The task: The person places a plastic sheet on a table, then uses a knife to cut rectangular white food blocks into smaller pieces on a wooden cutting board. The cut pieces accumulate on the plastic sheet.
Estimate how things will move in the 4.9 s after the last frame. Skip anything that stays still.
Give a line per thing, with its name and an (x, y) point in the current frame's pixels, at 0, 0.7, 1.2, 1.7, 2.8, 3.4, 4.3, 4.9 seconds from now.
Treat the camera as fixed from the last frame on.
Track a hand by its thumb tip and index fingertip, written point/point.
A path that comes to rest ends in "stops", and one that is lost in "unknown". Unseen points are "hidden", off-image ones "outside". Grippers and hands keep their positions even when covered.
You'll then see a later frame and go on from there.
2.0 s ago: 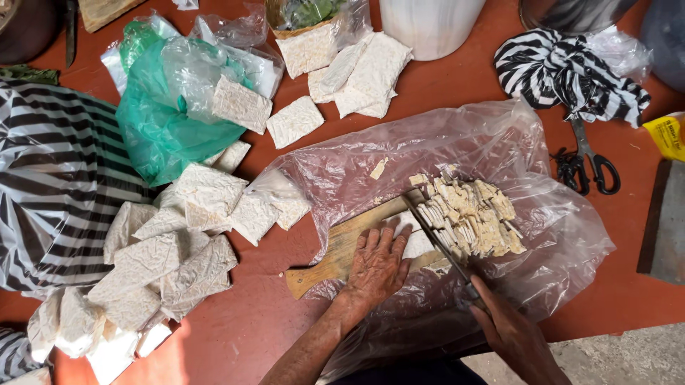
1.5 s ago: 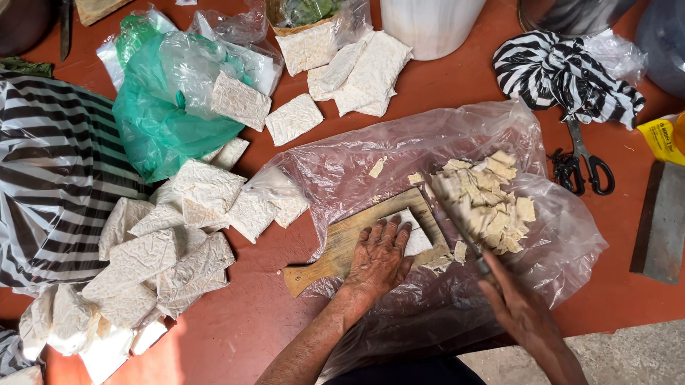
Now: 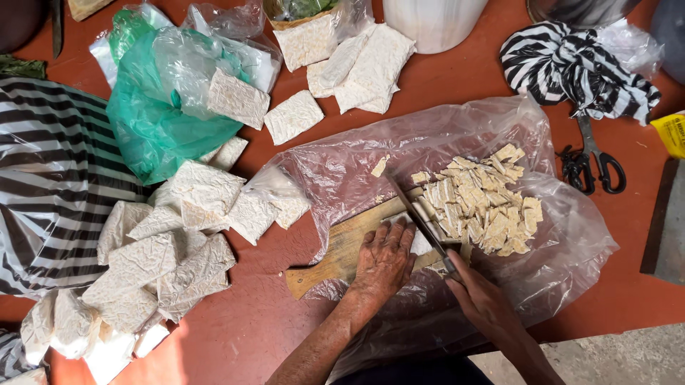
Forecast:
kitchen knife: (425, 229) (430, 241) (419, 228) (421, 232) (435, 255) (431, 249) (426, 255) (442, 246)
white tempeh block: (409, 236) (410, 237) (409, 239) (407, 238) (404, 240) (404, 240) (401, 242) (394, 240)
left hand: (412, 256)/(410, 224) (413, 256)/(410, 226) (414, 257)/(411, 225) (415, 257)/(411, 228) (400, 259)/(400, 231) (400, 259)/(400, 233) (401, 258)/(398, 231) (391, 252)/(393, 233)
right hand: (448, 282)/(450, 249) (467, 306)/(467, 271) (449, 286)/(450, 253) (444, 287)/(445, 257) (459, 315)/(462, 282) (462, 316)/(463, 279) (455, 320)/(455, 283) (467, 309)/(472, 274)

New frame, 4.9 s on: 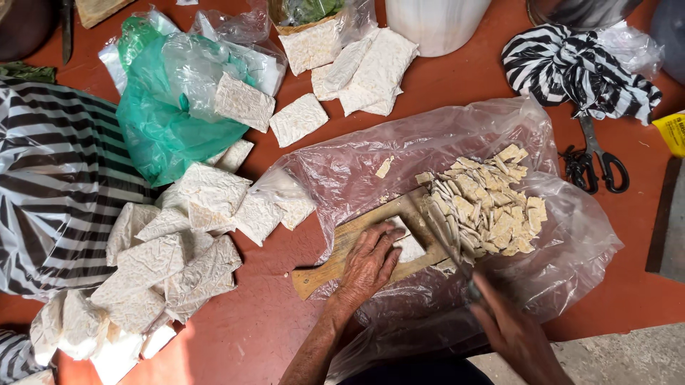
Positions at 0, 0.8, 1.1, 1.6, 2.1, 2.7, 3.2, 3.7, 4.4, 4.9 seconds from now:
kitchen knife: (449, 246) (440, 274) (419, 244) (410, 237) (420, 250) (412, 246) (426, 258) (407, 241) (403, 235) (421, 255)
right hand: (476, 309)/(480, 274) (477, 344)/(478, 307) (448, 298)/(449, 267) (438, 293)/(439, 263) (449, 312)/(449, 277) (443, 305)/(443, 271) (468, 327)/(467, 289) (433, 292)/(433, 256) (430, 289)/(429, 255) (453, 314)/(450, 277)

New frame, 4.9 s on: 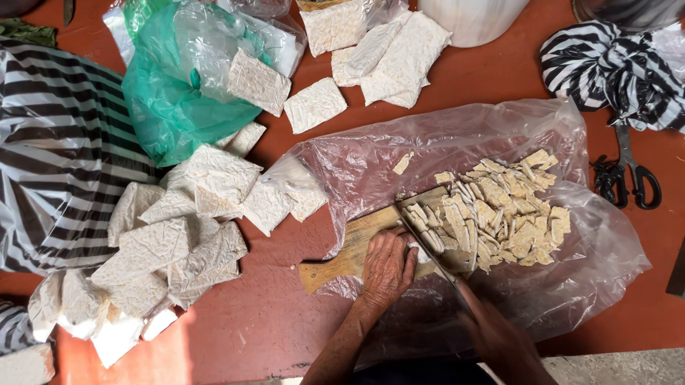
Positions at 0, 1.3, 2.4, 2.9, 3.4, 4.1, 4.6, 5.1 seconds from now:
kitchen knife: (432, 255) (431, 229) (425, 224) (440, 247) (440, 252) (417, 226) (421, 234) (441, 247)
left hand: (415, 250)/(410, 238) (425, 244)/(422, 225) (425, 243)/(419, 227) (422, 244)/(420, 229) (422, 244)/(419, 230) (418, 244)/(417, 232) (416, 242)/(415, 233) (374, 239)/(369, 219)
right hand: (462, 317)/(461, 279) (458, 284)/(461, 251) (455, 282)/(455, 248) (470, 313)/(472, 277) (467, 313)/(469, 277) (442, 284)/(446, 254) (442, 289)/(447, 258) (463, 305)/(469, 274)

